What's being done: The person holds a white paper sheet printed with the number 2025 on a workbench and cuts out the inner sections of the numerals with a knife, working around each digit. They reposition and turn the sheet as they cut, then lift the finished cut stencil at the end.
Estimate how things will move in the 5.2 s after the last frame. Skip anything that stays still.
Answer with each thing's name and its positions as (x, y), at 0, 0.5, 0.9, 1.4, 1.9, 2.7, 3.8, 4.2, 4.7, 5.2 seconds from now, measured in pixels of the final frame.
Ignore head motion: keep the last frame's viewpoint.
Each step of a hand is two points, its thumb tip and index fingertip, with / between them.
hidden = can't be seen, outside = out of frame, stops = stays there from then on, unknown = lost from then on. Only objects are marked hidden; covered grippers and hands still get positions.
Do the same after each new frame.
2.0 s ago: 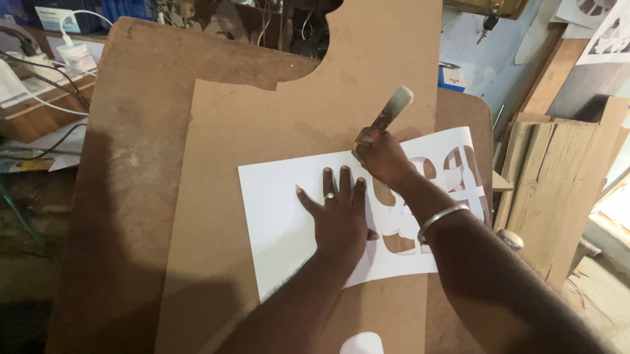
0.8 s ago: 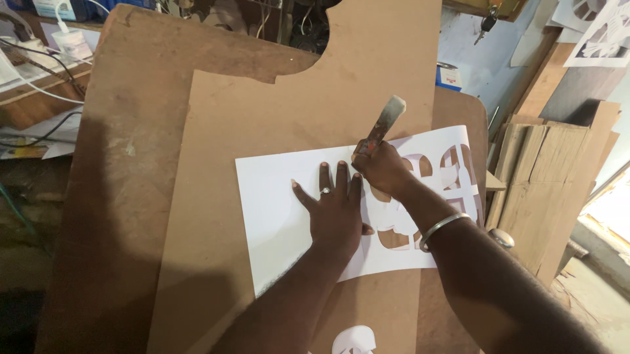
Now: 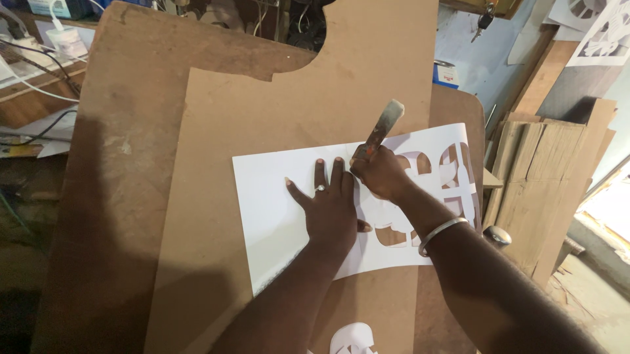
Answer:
long flat metal knife: (378, 135) (378, 138) (401, 160) (407, 195) (410, 183) (400, 162) (390, 155) (388, 160) (370, 157) (372, 162)
left hand: (366, 229)/(345, 175) (367, 233)/(346, 161) (368, 235)/(348, 162) (367, 232)/(349, 161) (367, 222)/(349, 153) (348, 183)/(344, 159) (339, 165)/(342, 159) stops
right hand: (355, 165)/(360, 172) (354, 165)/(359, 175) (361, 166)/(362, 168) (365, 178)/(366, 177) (367, 173)/(367, 171) (361, 165)/(359, 171) (355, 171)/(356, 179) (353, 175)/(355, 183) (349, 177)/(355, 177) (348, 177)/(353, 176)

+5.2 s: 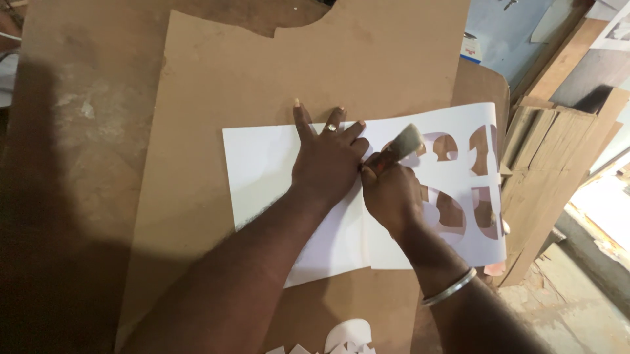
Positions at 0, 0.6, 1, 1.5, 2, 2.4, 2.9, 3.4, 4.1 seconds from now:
long flat metal knife: (392, 153) (405, 159) (406, 160) (406, 173) (407, 189) (405, 203) (405, 216) (407, 231) (405, 252)
right hand: (363, 168)/(368, 167) (365, 170)/(364, 177) (368, 174)/(366, 180) (366, 189)/(368, 198) (368, 204)/(370, 212) (371, 219)/(370, 223) (370, 230)/(370, 235) (371, 246)/(370, 251) (372, 266)/(372, 272)

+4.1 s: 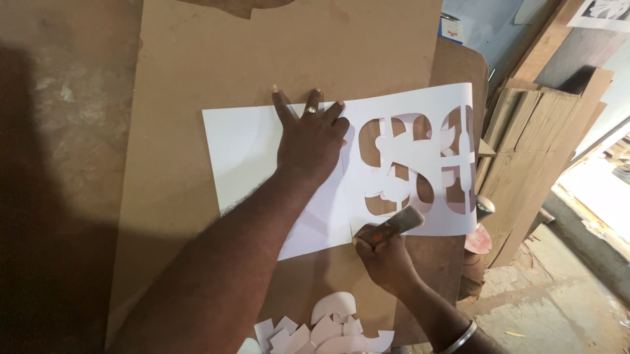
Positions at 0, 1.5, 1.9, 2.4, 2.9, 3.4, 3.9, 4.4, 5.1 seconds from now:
long flat metal knife: (389, 228) (494, 257) (514, 243) (527, 227) (526, 218) (526, 213) (527, 211) (544, 219) (528, 245)
white paper 2025 stencil: (418, 162) (493, 171) (492, 158) (471, 163) (465, 155) (464, 151) (466, 149) (477, 156) (476, 180)
blank white paper piece: (280, 181) (280, 181) (280, 181) (280, 181) (280, 181) (280, 181) (280, 181) (280, 181) (299, 193)
left hand: (340, 141)/(339, 123) (356, 172)/(347, 126) (356, 175)/(346, 126) (357, 175)/(348, 125) (358, 175)/(348, 125) (356, 174)/(347, 125) (357, 174)/(348, 125) (356, 173)/(350, 124) (333, 161)/(311, 95)
right hand: (358, 243)/(358, 248) (473, 228)/(461, 222) (503, 213)/(489, 206) (502, 202)/(488, 199) (499, 196)/(486, 192) (498, 192)/(486, 188) (500, 189)/(488, 186) (519, 197)/(508, 191) (503, 223)/(495, 217)

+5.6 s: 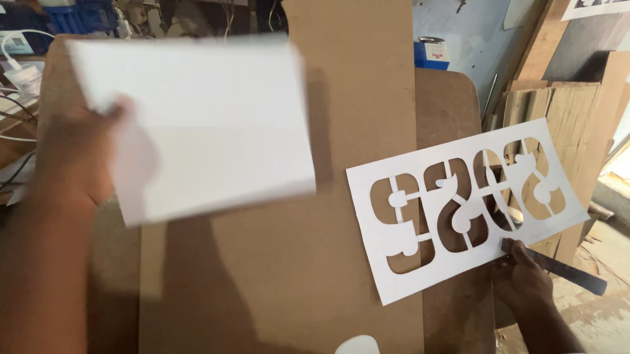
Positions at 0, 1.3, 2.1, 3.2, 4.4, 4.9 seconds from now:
long flat metal knife: (553, 265) (552, 263) (547, 277) (558, 312) (541, 314) (539, 312)
white paper 2025 stencil: (472, 202) (465, 205) (455, 214) (468, 234) (433, 218) (426, 225)
blank white paper piece: (202, 125) (137, 40) hidden hidden hidden hidden
left hand: (129, 101)/(121, 103) (139, 73)/(135, 67) (192, 99)/(187, 101) (342, 274)/(346, 264) (370, 264)/(362, 230) (366, 271)/(359, 237)
right hand: (521, 245)/(508, 241) (526, 244)/(508, 233) (511, 254)/(495, 248) (515, 288)/(507, 277) (471, 285)/(468, 278) (470, 288)/(465, 283)

